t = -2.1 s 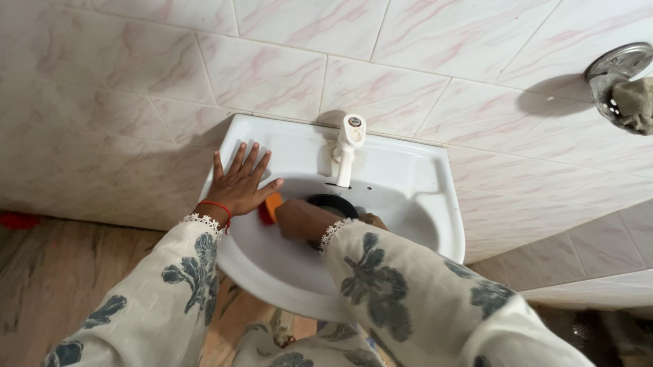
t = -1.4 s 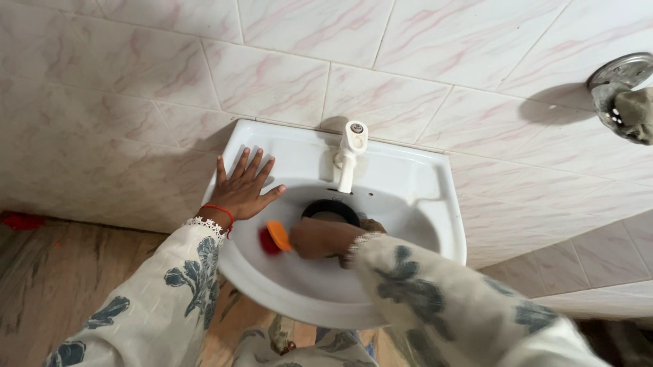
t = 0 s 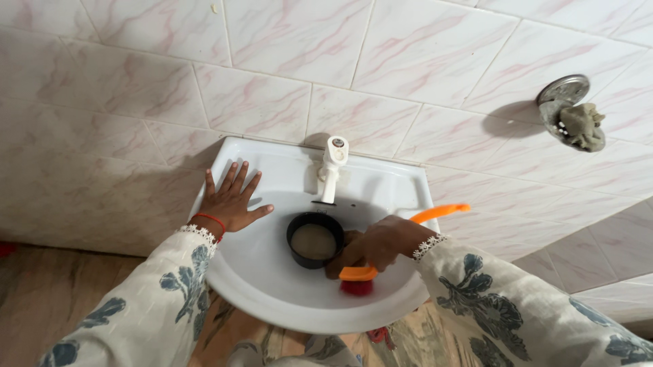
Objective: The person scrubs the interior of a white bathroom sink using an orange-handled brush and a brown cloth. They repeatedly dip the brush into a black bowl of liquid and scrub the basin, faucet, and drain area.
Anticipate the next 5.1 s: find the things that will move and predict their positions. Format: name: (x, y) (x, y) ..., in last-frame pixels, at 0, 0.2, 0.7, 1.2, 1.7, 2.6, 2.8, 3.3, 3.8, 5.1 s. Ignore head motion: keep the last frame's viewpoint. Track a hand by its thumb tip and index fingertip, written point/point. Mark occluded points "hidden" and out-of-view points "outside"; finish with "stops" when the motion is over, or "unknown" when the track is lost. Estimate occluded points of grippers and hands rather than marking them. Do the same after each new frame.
orange brush with red bristles: (361, 273) (371, 259) (342, 265) (387, 202) (356, 217) (358, 231) (358, 222) (335, 185) (297, 152) (356, 142)
black bowl: (314, 240) (314, 240) (314, 240) (314, 240) (314, 240) (323, 235) (316, 230) (281, 182) (296, 152) (356, 154)
brown cloth: (342, 257) (342, 257) (348, 249) (373, 219) (398, 190) stops
left hand: (272, 208)/(258, 173) (295, 220)/(285, 179) (294, 253)/(317, 218) (295, 241)/(315, 207) (291, 248)/(311, 210) (282, 246)/(274, 250) (268, 232)/(258, 240) (235, 187)/(221, 196) (253, 171)/(256, 175) (334, 122)/(331, 83)
right hand: (376, 264)/(367, 264) (400, 242)/(394, 242) (353, 247)/(353, 241) (401, 205)/(401, 192) (379, 226)/(380, 220) (378, 241)/(383, 236) (378, 237)/(381, 227) (364, 182)/(349, 172) (325, 150)/(322, 149) (378, 167)/(387, 159)

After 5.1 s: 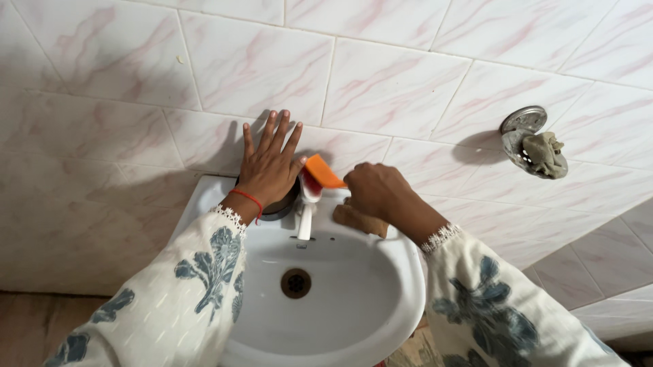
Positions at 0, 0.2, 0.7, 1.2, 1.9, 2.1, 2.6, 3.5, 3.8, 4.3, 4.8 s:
orange brush with red bristles: (326, 175) (326, 173) (321, 182) (313, 169) (328, 184) (318, 179) (319, 210) (351, 240) (323, 275) (353, 204) (371, 209)
brown cloth: (360, 219) (360, 219) (360, 219) (360, 219) (360, 219) (360, 219) (360, 219) (363, 228) (318, 293) stops
left hand: (305, 158)/(300, 123) (304, 160)/(300, 124) (301, 163)/(298, 127) (297, 170)/(295, 134) (296, 180)/(292, 148) (300, 183)/(294, 151) (297, 217)/(296, 170) (299, 226)/(310, 178) (309, 220)/(324, 178) (327, 210)/(326, 171) (332, 209)/(327, 175)
right hand: (348, 198)/(357, 189) (354, 193)/(359, 190) (347, 199)/(358, 194) (345, 193)/(349, 189) (351, 211)/(364, 208) (340, 203)/(353, 204) (358, 226)/(344, 212) (380, 254)/(373, 242) (353, 289)/(344, 264) (360, 230)/(361, 232) (367, 233)/(368, 238)

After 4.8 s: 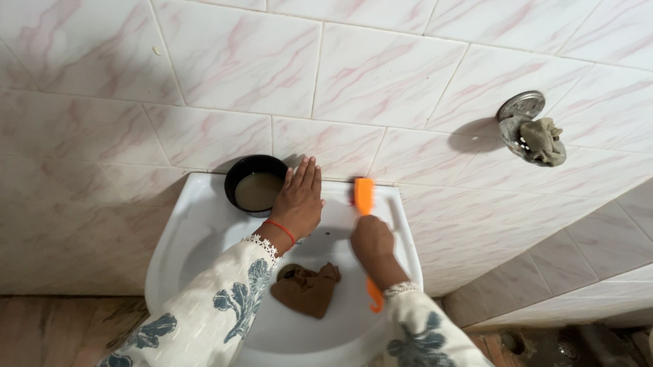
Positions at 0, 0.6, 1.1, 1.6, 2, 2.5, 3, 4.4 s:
orange brush with red bristles: (364, 200) (346, 197) (360, 201) (372, 204) (365, 201) (336, 203) (323, 207) (368, 206)
right hand: (360, 224)/(362, 229) (345, 225)/(349, 228) (359, 231)/(362, 236) (371, 233)/(373, 237) (374, 231)/(375, 233) (350, 232)/(351, 233) (329, 236)/(330, 236) (371, 234)/(372, 236)

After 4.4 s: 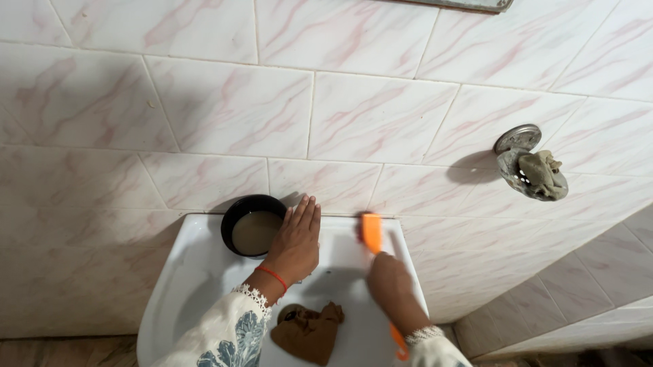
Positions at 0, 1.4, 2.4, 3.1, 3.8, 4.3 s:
orange brush with red bristles: (372, 236) (326, 235) (340, 233) (393, 247) (384, 241) (326, 233)
left hand: (314, 238)/(316, 206) (319, 237)/(318, 202) (311, 234)/(314, 197) (308, 233)/(316, 198) (330, 232)/(318, 199) (324, 231)/(316, 197)
right hand: (376, 265)/(378, 267) (336, 262)/(335, 264) (355, 263)/(356, 267) (424, 259)/(424, 261) (415, 254)/(416, 257) (340, 255)/(342, 258)

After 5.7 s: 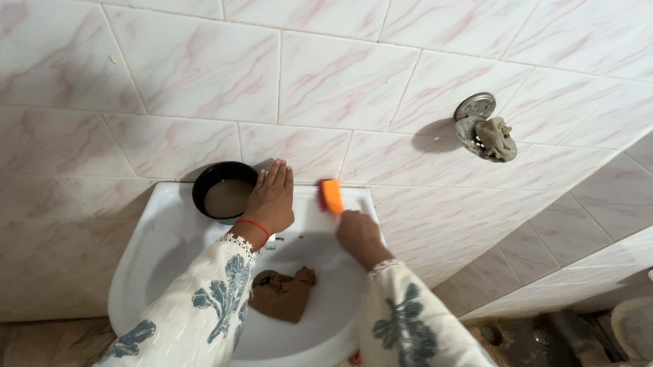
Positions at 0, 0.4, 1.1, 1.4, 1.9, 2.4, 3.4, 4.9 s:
orange brush with red bristles: (333, 199) (340, 199) (337, 199) (356, 204) (323, 200) (311, 200) (323, 205) (325, 207)
right hand: (346, 219)/(348, 223) (347, 224)/(350, 227) (338, 228)/(342, 229) (364, 229)/(367, 231) (337, 225)/(338, 228) (322, 227)/(325, 230) (328, 231)/(330, 233) (338, 232)/(339, 236)

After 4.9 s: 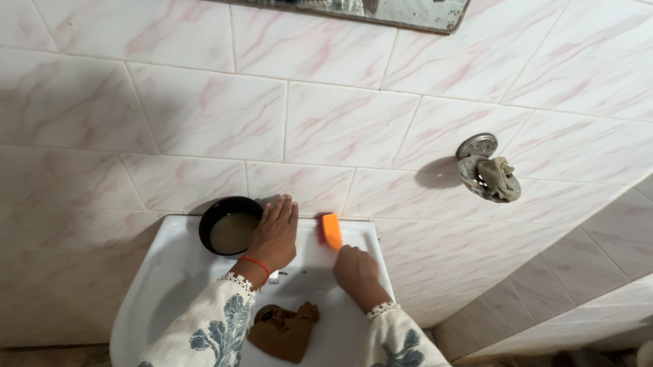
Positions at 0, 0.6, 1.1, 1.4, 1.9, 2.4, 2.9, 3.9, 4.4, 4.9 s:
orange brush with red bristles: (333, 232) (320, 230) (312, 231) (355, 231) (315, 231) (302, 233) (305, 232) (352, 221) (365, 229) (372, 230)
left hand: (287, 233)/(293, 203) (292, 236)/(295, 203) (294, 234)/(295, 202) (289, 235)/(295, 203) (291, 237)/(295, 204) (297, 244)/(295, 205) (303, 240)/(296, 204) (334, 245)/(333, 236) (343, 244)/(348, 240) (355, 248)/(354, 242)
right hand: (345, 259)/(345, 262) (331, 254)/(333, 259) (322, 258)/(327, 257) (366, 256)/(368, 259) (326, 255)/(328, 260) (306, 257)/(309, 258) (312, 258)/(315, 261) (373, 245)/(385, 225) (379, 235)/(390, 221) (395, 231)/(402, 219)

